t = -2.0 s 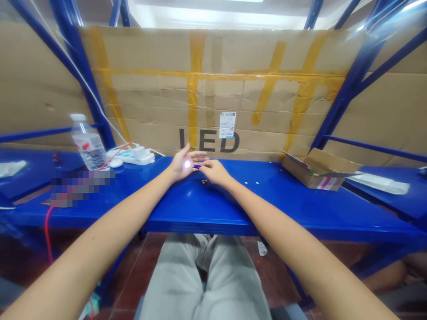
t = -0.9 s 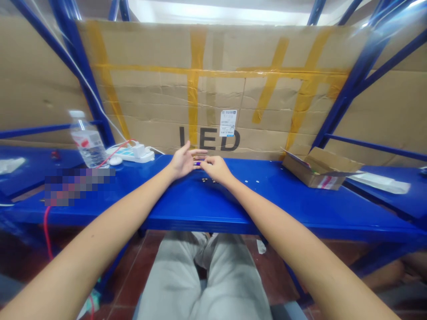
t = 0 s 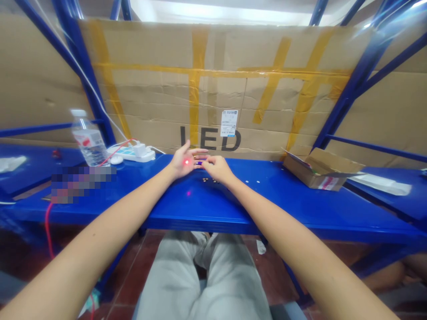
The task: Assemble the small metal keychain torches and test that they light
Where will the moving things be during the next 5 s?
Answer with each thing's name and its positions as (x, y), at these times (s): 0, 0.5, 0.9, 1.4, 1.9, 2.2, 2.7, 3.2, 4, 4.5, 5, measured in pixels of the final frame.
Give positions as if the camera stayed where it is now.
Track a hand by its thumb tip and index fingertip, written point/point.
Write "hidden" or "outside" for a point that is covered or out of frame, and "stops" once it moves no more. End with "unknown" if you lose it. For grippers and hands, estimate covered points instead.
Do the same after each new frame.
blue metal torch body: hidden hidden hidden hidden hidden hidden (169, 172) (193, 183) (206, 163) (215, 159) (209, 167)
left hand: (189, 138)/(207, 151) (199, 144)/(207, 154) (206, 162)/(203, 162) (204, 167)/(203, 165) (202, 171)/(200, 170) (199, 166)/(196, 167) (169, 184)/(181, 172) (189, 173)/(191, 174) (207, 164)/(206, 162) (205, 180)/(206, 181) (199, 178)/(199, 179)
right hand: (204, 163)/(203, 170) (204, 162)/(205, 170) (205, 162)/(207, 161) (210, 167)/(209, 162) (211, 170)/(210, 171) (216, 164)/(211, 165) (223, 155)/(222, 158) (222, 155)/(219, 158) (205, 170)/(205, 170) (213, 165)/(214, 166) (208, 172)/(207, 173)

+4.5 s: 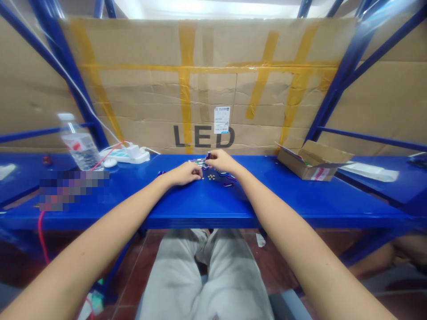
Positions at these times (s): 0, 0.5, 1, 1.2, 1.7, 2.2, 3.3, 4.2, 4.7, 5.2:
blue metal torch body: (209, 156) (204, 165) (203, 167) (203, 167) (202, 160) (202, 159) (203, 160) (201, 162) (207, 155) (202, 158)
left hand: (201, 178)/(202, 179) (194, 177)/(194, 178) (193, 177)/(194, 178) (195, 170)/(197, 170) (200, 161)/(202, 159) (201, 160)/(203, 159) (202, 161)/(206, 161) (198, 166)/(200, 164) (198, 165)/(196, 162) (199, 163)/(199, 162)
right hand: (208, 162)/(209, 164) (203, 170)/(202, 171) (203, 173)/(206, 174) (204, 172)/(204, 175) (203, 164)/(198, 163) (205, 163)/(198, 160) (207, 164)/(199, 163) (205, 163)/(199, 162) (209, 157)/(208, 156) (205, 162)/(204, 159)

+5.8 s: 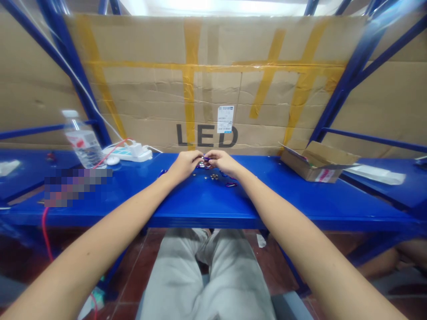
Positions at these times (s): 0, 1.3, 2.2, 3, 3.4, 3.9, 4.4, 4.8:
blue metal torch body: (206, 159) (207, 162) (212, 155) (222, 148) (215, 154) (213, 155) (214, 155) (215, 152)
left hand: (202, 158)/(204, 160) (203, 168)/(204, 164) (201, 166)/(205, 166) (211, 169)/(218, 174) (198, 171)/(200, 173) (210, 157)/(214, 155) stops
right hand: (208, 163)/(204, 159) (212, 164)/(203, 163) (215, 157)/(210, 156) (222, 152)/(222, 148) (218, 160)/(216, 153) (215, 162)/(210, 157) (215, 160)/(212, 156) (217, 155)/(212, 154)

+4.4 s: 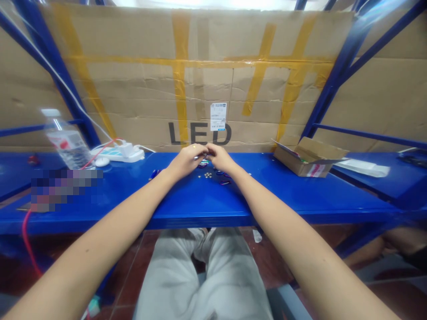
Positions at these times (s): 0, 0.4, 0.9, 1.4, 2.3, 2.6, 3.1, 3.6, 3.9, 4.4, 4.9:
blue metal torch body: (207, 153) (208, 151) (207, 150) (206, 150) (208, 150) (206, 149) (206, 149) (203, 149) (198, 155) (196, 164) (196, 165)
left hand: (205, 155)/(209, 155) (204, 153)/(208, 153) (204, 153)/(207, 152) (205, 154)/(207, 153) (204, 155)/(209, 152) (202, 152)/(206, 148) (204, 153)/(207, 152) (199, 151)/(200, 148) (191, 161)/(193, 163) (185, 175)/(187, 176) (182, 172)/(185, 172)
right hand: (208, 158)/(205, 155) (210, 154)/(205, 152) (209, 152)/(206, 150) (209, 152)/(206, 150) (212, 154)/(207, 153) (211, 152)/(206, 150) (210, 152)/(207, 149) (209, 153)/(206, 151) (201, 157)/(202, 151) (197, 169)/(196, 165) (199, 170)/(195, 169)

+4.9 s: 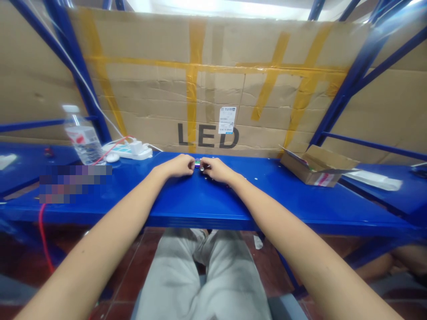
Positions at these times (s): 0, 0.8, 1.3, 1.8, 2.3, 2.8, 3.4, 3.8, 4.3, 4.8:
blue metal torch body: (203, 166) (209, 159) (213, 158) (209, 160) (208, 161) (207, 160) (199, 159) (199, 159) (206, 158) (205, 158)
torch end cap with key ring: hidden hidden hidden hidden hidden hidden (224, 170) (221, 169) (212, 157) (210, 158)
left hand: (189, 172)/(192, 172) (206, 162)/(208, 161) (206, 176)/(207, 177) (195, 174)/(198, 174) (205, 163)/(205, 162) (206, 163)/(207, 161) (200, 150)/(203, 150) (200, 152)/(202, 150) (207, 163)/(208, 161) (207, 162)/(207, 161)
right hand: (206, 171)/(202, 170) (207, 166)/(208, 163) (212, 162)/(212, 157) (212, 166)/(208, 163) (210, 167)/(209, 164) (205, 167)/(207, 163) (225, 160)/(220, 159) (224, 171)/(218, 170) (211, 157)/(211, 156) (211, 159)/(210, 158)

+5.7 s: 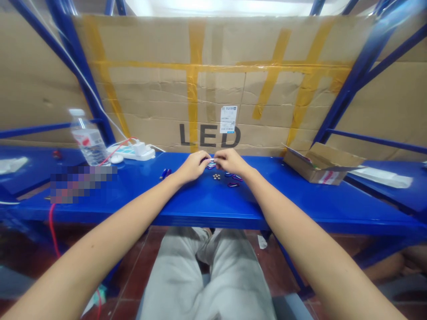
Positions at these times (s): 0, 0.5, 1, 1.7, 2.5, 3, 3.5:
blue metal torch body: (209, 160) (212, 162) (212, 161) (204, 158) (197, 162) (199, 164) (201, 164)
torch end cap with key ring: (213, 160) (217, 162) (217, 161) (208, 156) (202, 163) (203, 165) (205, 165)
left hand: (210, 160)/(211, 162) (214, 164)/(216, 166) (213, 162)/(214, 165) (206, 156)/(207, 157) (198, 163)/(201, 162) (202, 165)/(205, 166) (202, 166)/(207, 168)
right hand: (216, 161)/(217, 166) (219, 164)/(221, 163) (217, 161)/(221, 160) (237, 181)/(240, 180) (210, 166)/(206, 167) (211, 168)/(205, 171) (210, 168)/(207, 172)

